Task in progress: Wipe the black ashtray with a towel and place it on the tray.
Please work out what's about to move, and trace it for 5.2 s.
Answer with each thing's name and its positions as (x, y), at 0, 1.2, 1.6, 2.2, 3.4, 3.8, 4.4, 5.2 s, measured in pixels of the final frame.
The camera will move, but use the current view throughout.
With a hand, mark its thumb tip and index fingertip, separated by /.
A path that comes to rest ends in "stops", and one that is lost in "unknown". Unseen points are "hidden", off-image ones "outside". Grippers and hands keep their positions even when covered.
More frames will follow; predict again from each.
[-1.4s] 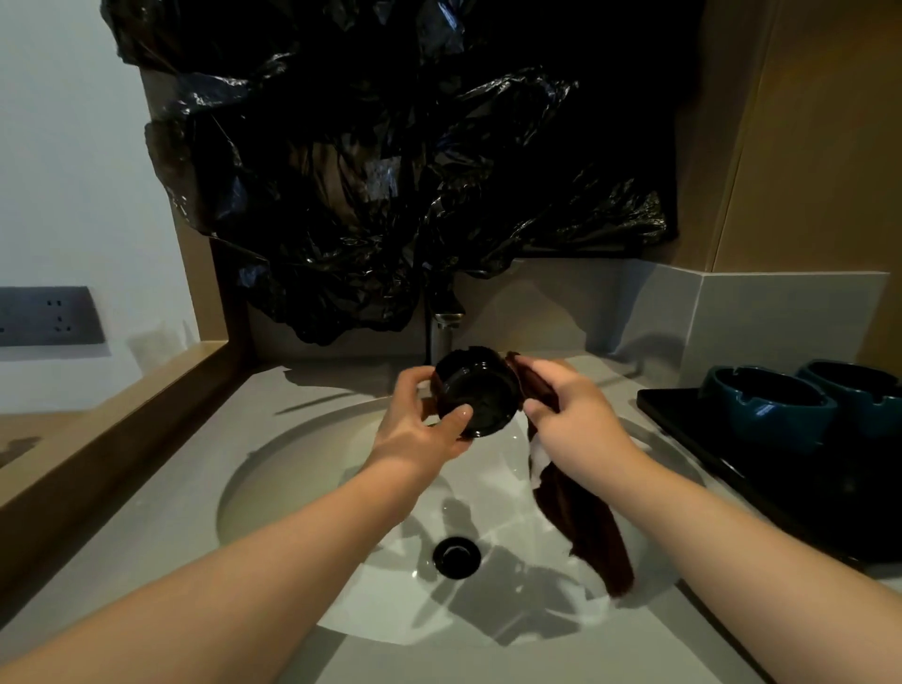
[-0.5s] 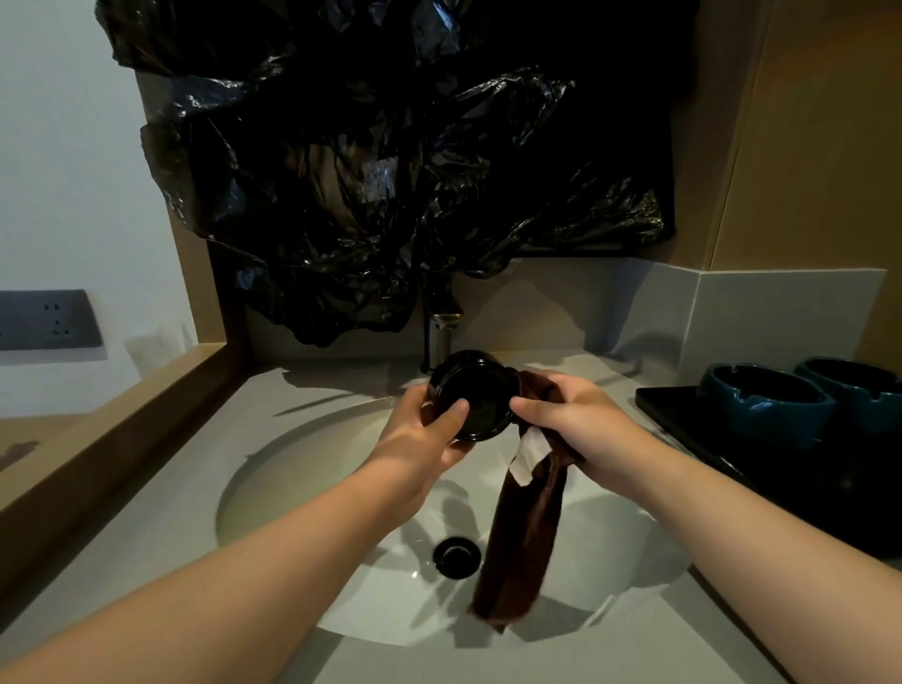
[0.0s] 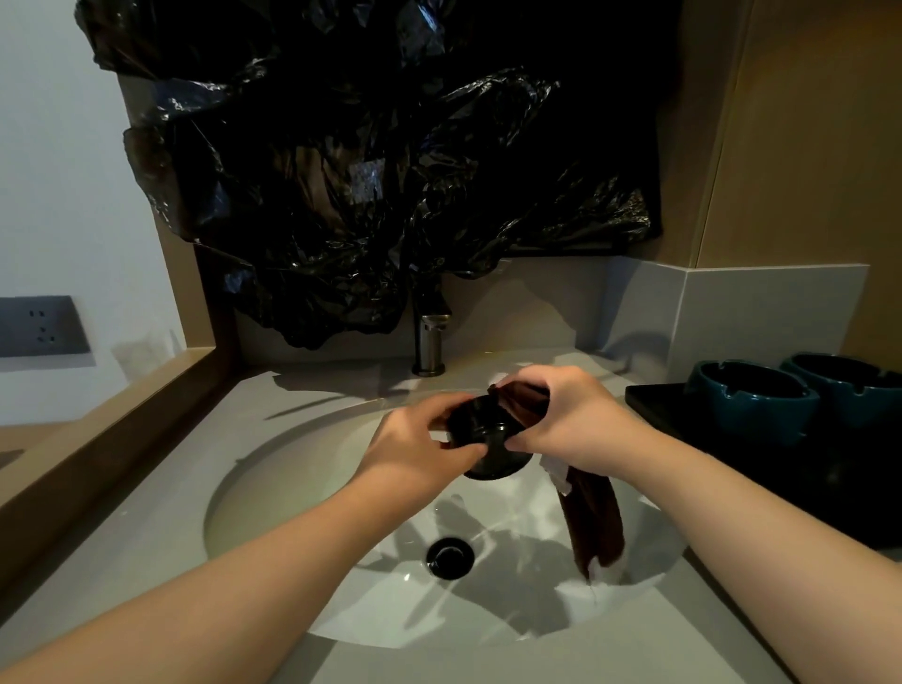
black ashtray: (489, 437) (467, 392) (441, 378) (484, 416) (461, 427) (469, 428) (479, 435) (478, 452)
brown towel: (585, 494) (557, 484) (529, 494) (549, 487) (517, 502) (553, 507) (569, 482) (511, 505)
left hand: (481, 441)/(476, 390) (459, 402)/(440, 385) (429, 389)/(426, 390) (462, 419)/(471, 440) (439, 411)/(456, 411) (444, 410)/(461, 408) (447, 417)/(465, 415) (453, 426)/(474, 422)
right hand: (501, 443)/(489, 392) (527, 370)/(506, 339) (512, 394)/(490, 368) (525, 386)/(499, 353) (472, 421)/(450, 388) (486, 407)/(473, 385) (497, 402)/(499, 365) (481, 407)/(459, 390)

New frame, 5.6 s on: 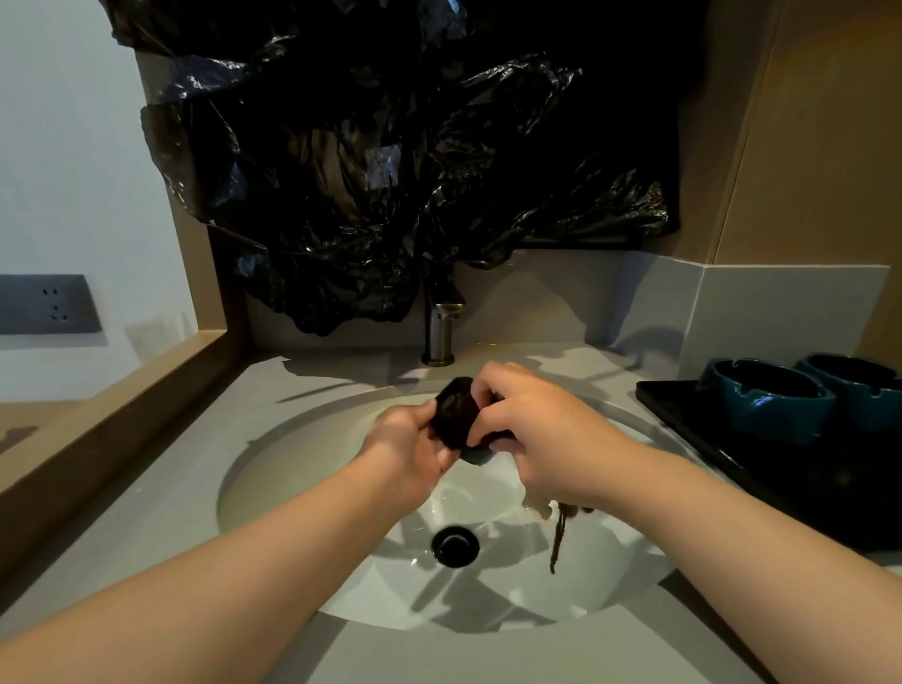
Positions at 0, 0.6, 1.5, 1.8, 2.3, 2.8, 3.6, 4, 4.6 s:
black ashtray: (459, 416) (511, 406) (514, 429) (496, 412) (484, 412) (496, 418) (505, 425) (497, 435) (489, 433)
brown towel: (567, 513) (583, 511) (596, 510) (596, 467) (524, 514) (561, 519) (633, 521) (580, 482) (556, 528)
left hand: (434, 405)/(460, 401) (486, 409)/(497, 381) (478, 404)/(498, 415) (466, 401)/(476, 412) (473, 402)/(468, 411) (478, 397)/(469, 409) (486, 399)/(481, 412) (471, 395)/(471, 410) (476, 400)/(478, 391)
right hand: (489, 435)/(463, 438) (534, 364)/(530, 422) (529, 376)/(517, 420) (578, 364)/(573, 383) (484, 412)/(483, 386) (530, 442)/(498, 435) (537, 425)/(521, 423) (533, 402)/(488, 395) (509, 446)/(494, 458)

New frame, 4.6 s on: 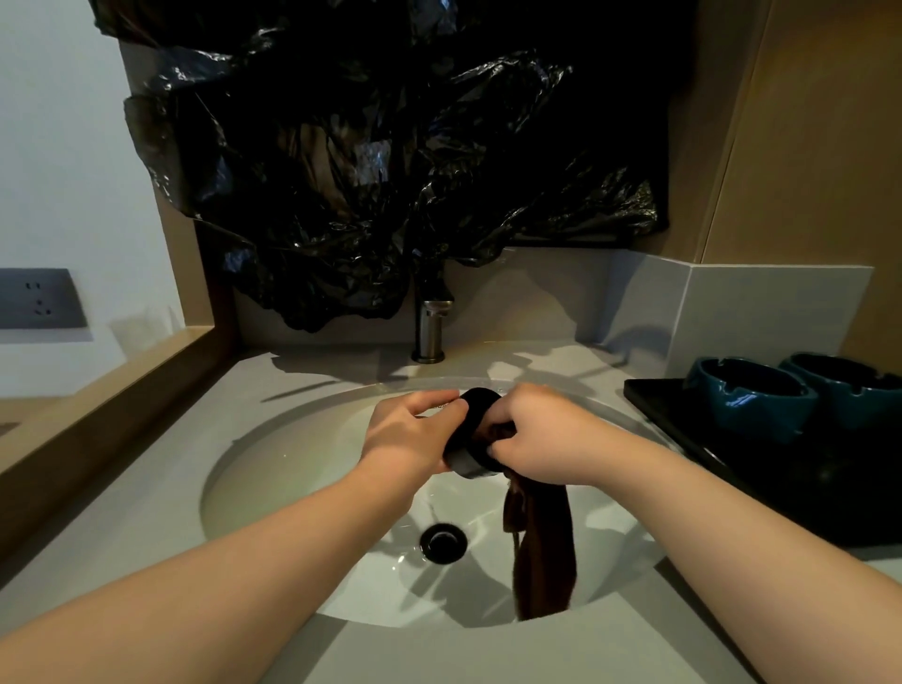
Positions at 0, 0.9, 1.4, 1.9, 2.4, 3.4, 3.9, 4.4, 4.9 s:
black ashtray: (476, 430) (454, 410) (456, 408) (466, 426) (461, 416) (445, 417) (435, 405) (442, 404) (482, 397)
brown towel: (541, 525) (506, 492) (494, 488) (544, 510) (512, 470) (509, 461) (544, 503) (554, 501) (567, 497)
left hand: (464, 397)/(465, 388) (448, 377)/(475, 388) (457, 377)/(463, 369) (456, 386)/(470, 397) (445, 364)/(473, 391) (436, 373)/(447, 394) (415, 364)/(445, 386) (414, 363)/(437, 391) (465, 381)/(450, 360)
right hand: (496, 444)/(480, 455) (495, 413)/(481, 402) (493, 378)/(459, 387) (490, 459)/(466, 464) (503, 421)/(490, 423) (486, 400)/(448, 356) (485, 405)/(450, 384) (499, 389)/(486, 377) (514, 397)/(513, 416)

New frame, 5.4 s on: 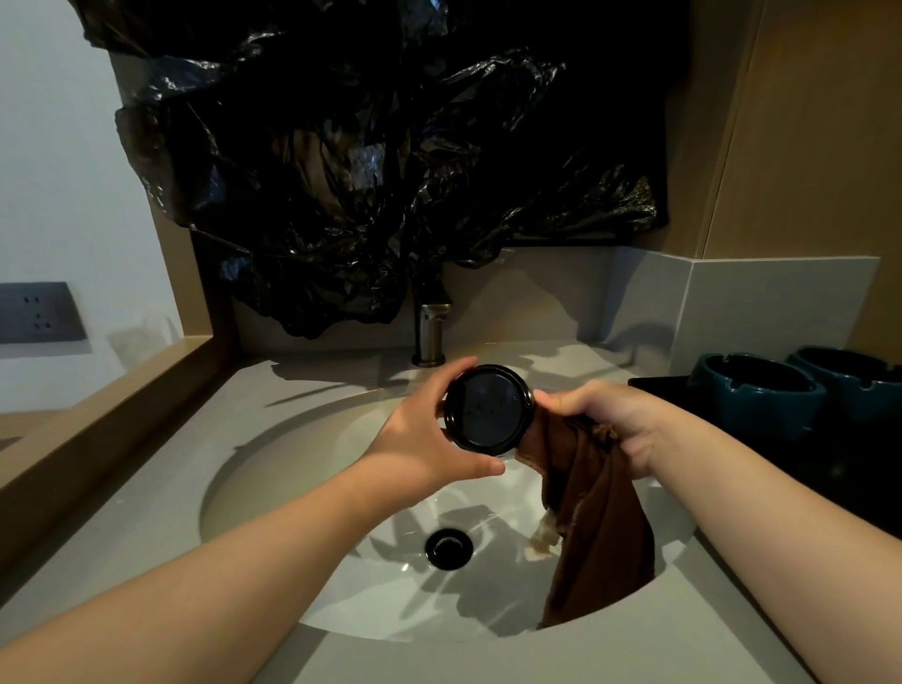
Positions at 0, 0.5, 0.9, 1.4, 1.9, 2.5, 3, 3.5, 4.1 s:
black ashtray: (488, 409) (484, 422) (468, 411) (469, 409) (474, 408) (474, 393) (471, 393) (478, 412) (474, 414)
brown towel: (595, 508) (565, 441) (510, 497) (530, 505) (565, 494) (592, 473) (595, 472) (608, 470) (593, 471)
left hand: (505, 468)/(481, 359) (512, 462)/(489, 385) (510, 434)/(488, 396) (500, 439)/(475, 375) (501, 446)/(468, 367) (502, 438)/(468, 354) (498, 435)/(465, 353) (507, 449)/(464, 376) (504, 431)/(452, 365)
right hand: (531, 409)/(517, 424) (522, 360)/(513, 336) (470, 400)/(446, 390) (475, 418)/(458, 403) (510, 383)/(496, 373) (518, 351)/(510, 318) (519, 355)/(506, 337) (541, 363)/(538, 360) (554, 338)/(545, 329)

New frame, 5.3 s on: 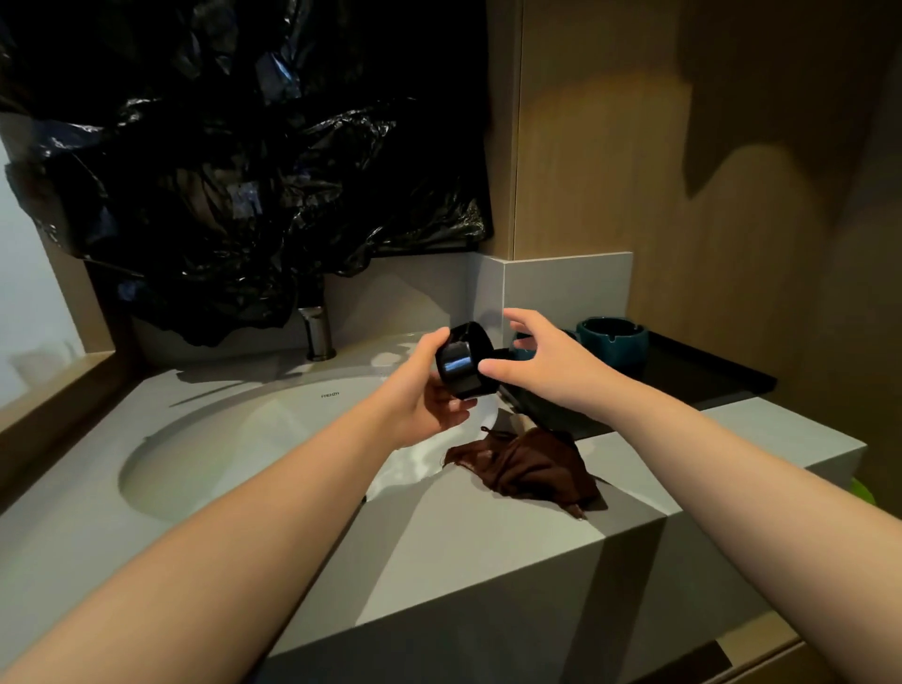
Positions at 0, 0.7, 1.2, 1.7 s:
black ashtray: (467, 361) (597, 362) (608, 376) (610, 375)
left hand: (452, 334)/(476, 370) (512, 380)/(511, 368) (520, 386)/(504, 369) (519, 383)/(506, 371)
right hand: (474, 360)/(499, 304) (570, 356)/(600, 337) (571, 365)/(618, 342) (589, 372)/(619, 338)

